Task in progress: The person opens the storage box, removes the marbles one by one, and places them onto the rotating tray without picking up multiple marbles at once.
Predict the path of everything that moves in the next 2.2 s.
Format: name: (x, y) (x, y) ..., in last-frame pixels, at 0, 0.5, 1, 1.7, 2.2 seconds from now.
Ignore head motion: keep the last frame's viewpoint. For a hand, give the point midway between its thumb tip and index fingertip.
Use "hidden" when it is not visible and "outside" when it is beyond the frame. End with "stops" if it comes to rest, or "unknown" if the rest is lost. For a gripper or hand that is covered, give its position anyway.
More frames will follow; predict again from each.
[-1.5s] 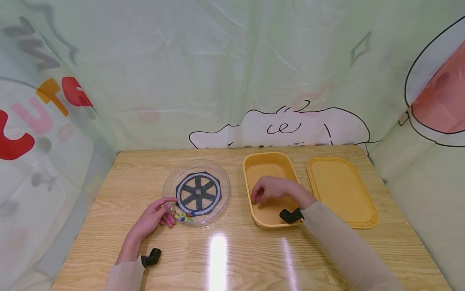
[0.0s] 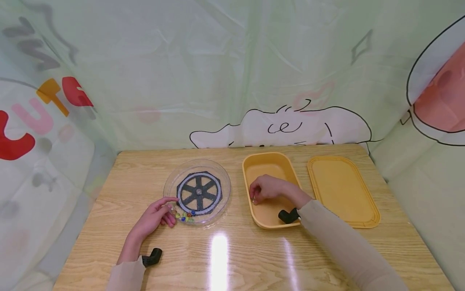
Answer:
small glass marble: (254, 202) (253, 194) (252, 186) (238, 173) hidden
right hand: (265, 201) (264, 196) (264, 189) (248, 175) unknown

